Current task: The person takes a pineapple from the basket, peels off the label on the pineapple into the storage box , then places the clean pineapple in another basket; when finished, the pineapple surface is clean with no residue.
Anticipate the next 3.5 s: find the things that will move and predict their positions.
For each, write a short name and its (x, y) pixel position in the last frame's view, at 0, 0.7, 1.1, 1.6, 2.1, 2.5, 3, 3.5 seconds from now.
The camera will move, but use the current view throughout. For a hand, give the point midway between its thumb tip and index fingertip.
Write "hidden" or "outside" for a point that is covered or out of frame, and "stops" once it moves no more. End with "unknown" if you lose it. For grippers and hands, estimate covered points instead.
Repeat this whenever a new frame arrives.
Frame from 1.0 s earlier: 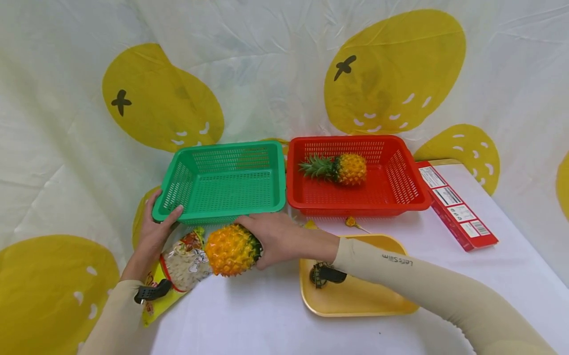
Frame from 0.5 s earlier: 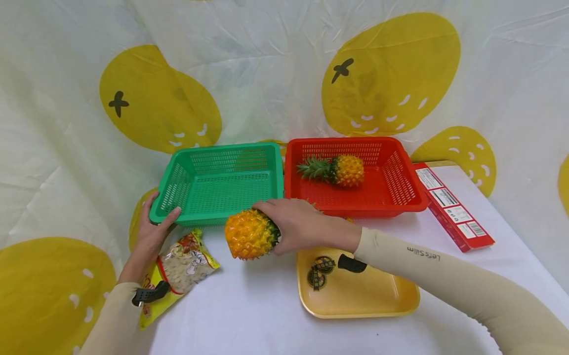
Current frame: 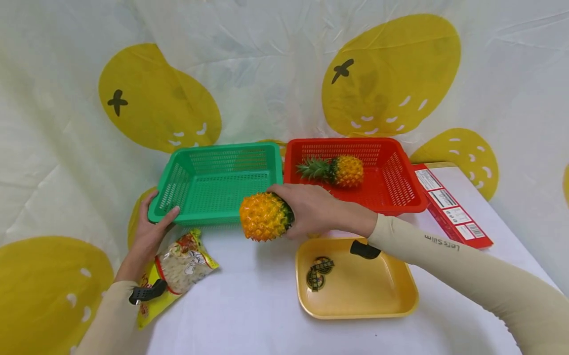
yellow pineapple with green crown: (267, 216) (295, 175) (310, 166) (314, 171) (312, 183) (311, 186) stops
right hand: (280, 216) (306, 182) (323, 172) (327, 175) (326, 182) (324, 185) stops

